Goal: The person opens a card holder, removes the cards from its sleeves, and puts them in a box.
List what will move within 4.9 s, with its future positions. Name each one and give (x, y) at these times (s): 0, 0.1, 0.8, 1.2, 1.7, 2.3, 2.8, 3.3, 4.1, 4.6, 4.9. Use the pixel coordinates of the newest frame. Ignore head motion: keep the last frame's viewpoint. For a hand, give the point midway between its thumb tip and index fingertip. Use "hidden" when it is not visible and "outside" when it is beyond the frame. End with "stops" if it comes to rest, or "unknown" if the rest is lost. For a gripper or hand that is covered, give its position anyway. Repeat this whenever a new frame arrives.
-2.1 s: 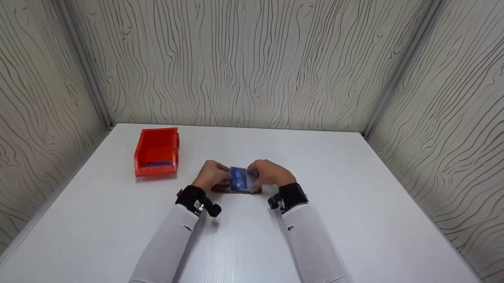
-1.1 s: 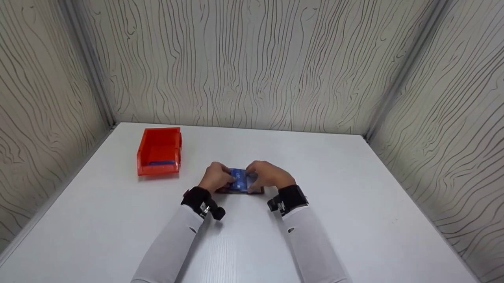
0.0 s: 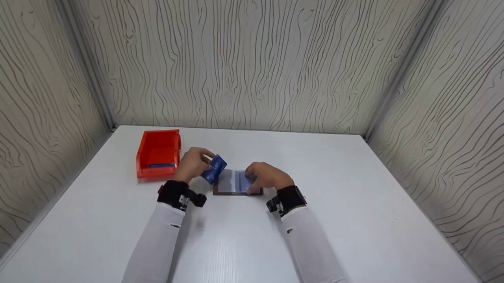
blue card: (214, 169) (205, 163) (166, 145) (165, 148) (167, 159) (162, 162) stops
left hand: (219, 169) (210, 163) (168, 148) (167, 151) (168, 157) (165, 153) (199, 151) (237, 183) (239, 188) stops

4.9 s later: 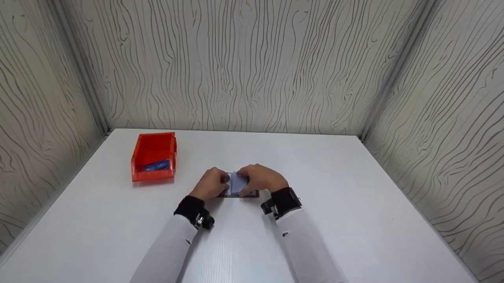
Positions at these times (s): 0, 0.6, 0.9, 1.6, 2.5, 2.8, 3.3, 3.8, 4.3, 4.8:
left hand: (235, 191) (236, 189) (232, 183) (224, 170) (239, 184) (240, 186) (238, 186) stops
right hand: (246, 192) (255, 181) (254, 186) (236, 191) (253, 185) (252, 190) (251, 191) (247, 191) (251, 191) (245, 191)

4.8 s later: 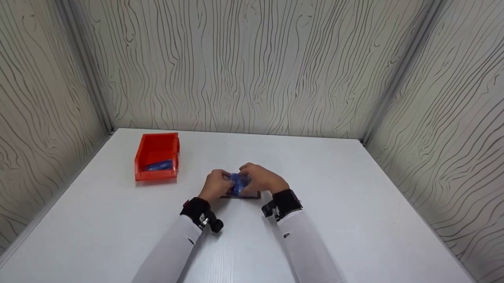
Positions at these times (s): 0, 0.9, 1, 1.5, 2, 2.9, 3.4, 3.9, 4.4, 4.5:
blue card: (239, 184) (239, 184) (239, 184) (238, 185) (231, 183) (197, 165) (158, 151) (162, 151) (166, 162) (166, 162)
left hand: (238, 187) (237, 186) (237, 185) (239, 185) (233, 183) (202, 163) (164, 153) (166, 154) (170, 158) (170, 158)

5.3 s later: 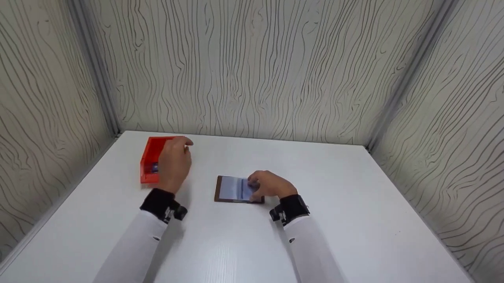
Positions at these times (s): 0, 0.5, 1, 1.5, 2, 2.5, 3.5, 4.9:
left hand: (198, 153) (243, 189) (241, 194) (242, 191) (242, 191) (241, 193) (242, 191) (241, 183)
right hand: (256, 198) (256, 197) (255, 198) (257, 199) (257, 202) (255, 199) (261, 184) (241, 199)

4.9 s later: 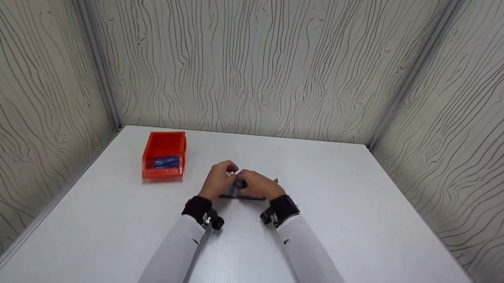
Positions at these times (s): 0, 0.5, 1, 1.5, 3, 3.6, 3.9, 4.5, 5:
left hand: (243, 180) (246, 190) (245, 192) (245, 192) (242, 194) stops
right hand: (243, 196) (261, 190) (261, 196) (260, 196) (256, 194) (261, 195) (257, 190) stops

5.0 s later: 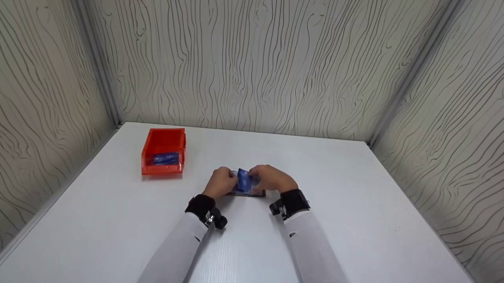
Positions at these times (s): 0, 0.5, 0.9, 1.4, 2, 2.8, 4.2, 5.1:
blue card: (244, 180) (244, 181) (244, 181) (244, 181) (242, 181) (241, 181) (232, 179) (219, 169)
left hand: (240, 188) (243, 182) (243, 184) (243, 184) (243, 185) (242, 185) (236, 182) (223, 170)

